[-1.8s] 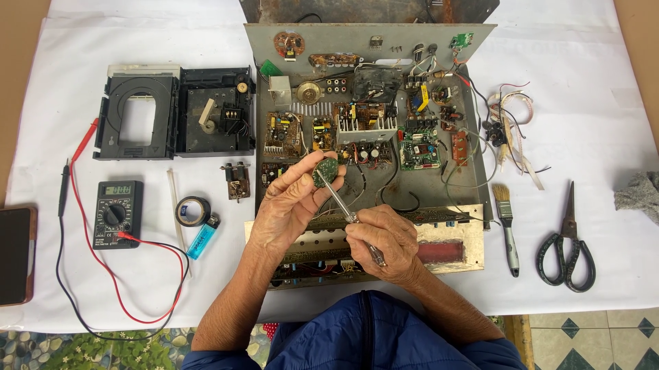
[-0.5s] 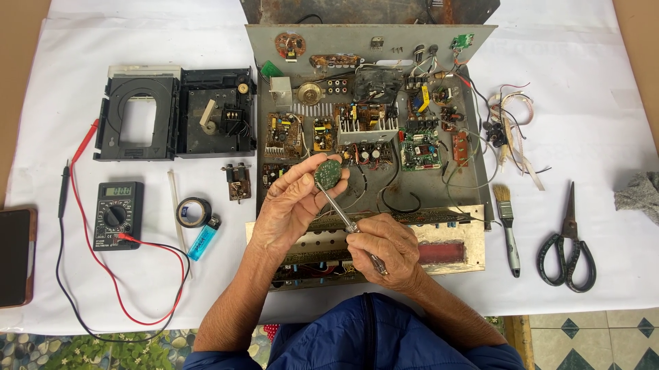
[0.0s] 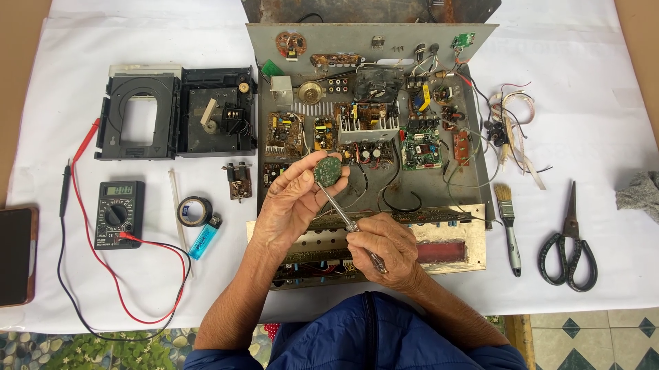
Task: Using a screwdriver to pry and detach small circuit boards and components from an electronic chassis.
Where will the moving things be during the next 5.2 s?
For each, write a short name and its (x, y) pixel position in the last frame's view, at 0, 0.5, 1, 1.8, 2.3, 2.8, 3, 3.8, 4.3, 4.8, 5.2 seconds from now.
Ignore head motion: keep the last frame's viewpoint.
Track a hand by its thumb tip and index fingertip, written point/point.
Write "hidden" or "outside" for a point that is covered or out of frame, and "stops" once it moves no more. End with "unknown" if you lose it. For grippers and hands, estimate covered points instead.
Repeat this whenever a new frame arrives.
small round green circuit board: (327, 172) (327, 171) (325, 170) (324, 171) (324, 171) (325, 172) (324, 172) (321, 153) (349, 114) (347, 127) (352, 130)
clear-handled tester screwdriver: (352, 227) (355, 230) (356, 227) (355, 228) (351, 226) (353, 223) (357, 228) (404, 200) (482, 158) (432, 159) (408, 167)
left hand: (310, 175)/(324, 153) (309, 175)/(323, 153) (306, 175)/(320, 151) (304, 174)/(320, 152) (306, 175)/(321, 151) (308, 175)/(323, 153) (306, 175)/(321, 153) (301, 153)/(321, 130) (332, 114)/(355, 94) (332, 123)/(355, 107) (336, 128)/(358, 113)
right hand: (352, 246)/(348, 238) (355, 249)/(351, 241) (357, 247)/(353, 239) (355, 248)/(350, 239) (350, 244)/(347, 236) (351, 242)/(349, 235) (356, 247)/(353, 239) (402, 220)/(407, 216) (483, 179)/(495, 167) (451, 174)/(450, 159) (416, 181)/(423, 179)

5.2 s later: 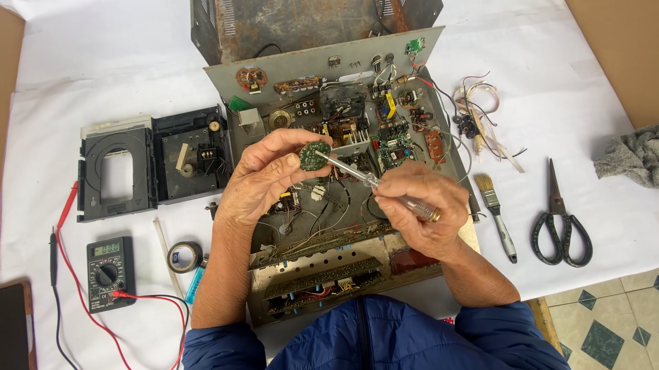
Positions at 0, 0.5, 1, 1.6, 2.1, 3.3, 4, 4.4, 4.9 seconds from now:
clear-handled tester screwdriver: (373, 182) (363, 193) (374, 194) (371, 193) (367, 193) (363, 193) (358, 198) (356, 192) (353, 193)
right hand: (383, 194)/(388, 192) (368, 210)/(368, 203) (378, 209)/(379, 205) (377, 204)/(379, 200) (369, 205)/(371, 201) (370, 210)/(366, 203) (352, 216)/(359, 211) (348, 207)/(355, 201) (352, 206)/(356, 198)

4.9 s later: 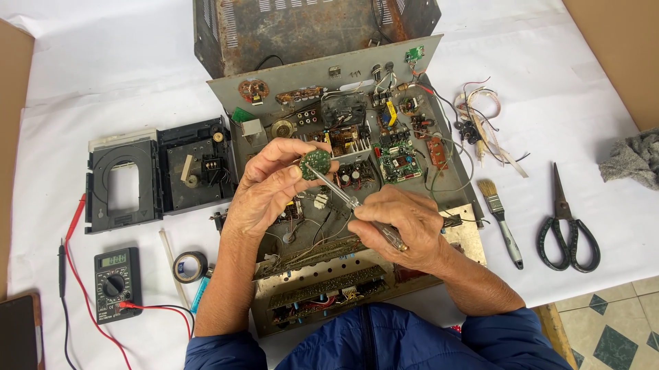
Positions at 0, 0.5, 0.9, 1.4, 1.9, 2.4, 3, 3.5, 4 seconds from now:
clear-handled tester screwdriver: (354, 205) (356, 204) (355, 194) (365, 203) (371, 202) (368, 205) outside outside (450, 280)
right hand: (354, 217)/(357, 210) (355, 215)/(356, 208) (355, 209)/(361, 195) (364, 219)/(375, 205) (369, 209)/(380, 195) (374, 219)/(381, 204) outside outside (519, 345)/(455, 282)

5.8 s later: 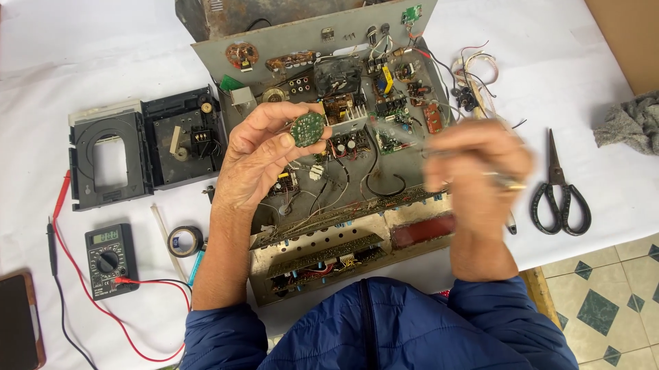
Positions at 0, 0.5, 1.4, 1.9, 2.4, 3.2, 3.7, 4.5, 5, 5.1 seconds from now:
clear-handled tester screwdriver: (438, 155) (369, 168) (357, 174) (361, 172) (370, 169) (366, 169) (364, 177) (343, 186) (344, 180) (348, 182)
left hand: (290, 139)/(302, 113) (295, 141)/(308, 116) (295, 144)/(306, 119) (293, 143)/(305, 120) (292, 142)/(302, 118) (291, 143)/(301, 121) (286, 143)/(297, 115) (281, 140)/(294, 115) (279, 131)/(291, 106) (281, 135)/(293, 108)
right hand: (452, 157)/(444, 141) (367, 178)/(377, 172) (357, 182)/(359, 179) (362, 181)/(364, 176) (376, 176)/(377, 170) (371, 175)/(369, 170) (365, 184)/(369, 178) (341, 203)/(339, 192) (340, 198)/(338, 185) (344, 200)/(342, 183)

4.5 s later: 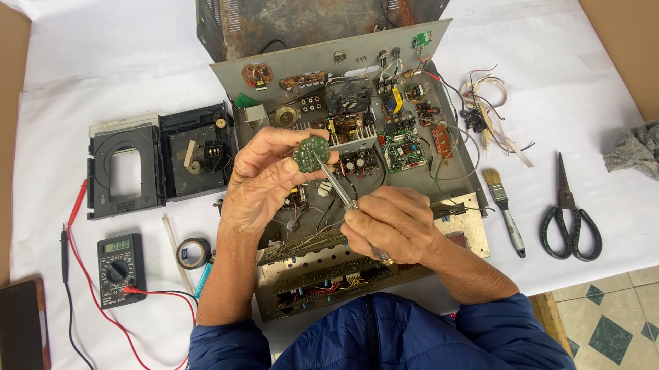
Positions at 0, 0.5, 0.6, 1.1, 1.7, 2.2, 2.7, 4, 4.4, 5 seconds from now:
small round green circuit board: (311, 154) (309, 145) (311, 149) (313, 150) (312, 147) (312, 144) (311, 147) (303, 143) stops
clear-handled tester screwdriver: (352, 207) (353, 201) (358, 203) (354, 205) (354, 202) (364, 188) (367, 194) (363, 203) stops
left hand: (294, 161)/(308, 137) (292, 152)/(304, 127) (294, 155)/(306, 130) (297, 155)/(308, 132) (296, 153)/(308, 129) (301, 155)/(308, 131) (300, 157)/(307, 133) (291, 161)/(293, 124) (288, 150)/(295, 123) (289, 150)/(299, 119)
right hand: (350, 223)/(348, 213) (349, 218)/(347, 205) (353, 220)/(352, 204) (352, 223)/(350, 209) (350, 221)/(349, 208) (368, 198)/(369, 190) (368, 197)/(375, 194) (362, 209)/(362, 201) stops

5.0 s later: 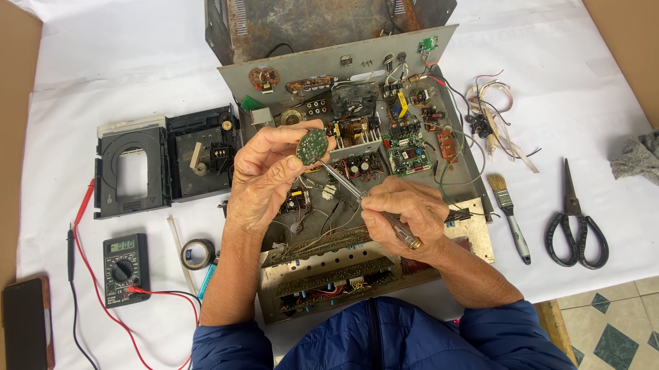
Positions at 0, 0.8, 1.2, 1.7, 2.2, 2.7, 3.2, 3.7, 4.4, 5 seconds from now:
clear-handled tester screwdriver: (369, 202) (369, 199) (369, 197) (369, 196) (369, 199) (373, 196) (373, 197) (366, 194) (373, 188) (377, 190)
right hand: (366, 208)/(366, 201) (368, 207)/(367, 200) (368, 204)/(367, 197) (370, 204)/(369, 197) (367, 206)/(367, 197) (375, 204)/(374, 198) (374, 206)/(373, 199) (362, 202)/(365, 195) (374, 187)/(375, 188) (383, 192)/(388, 190)

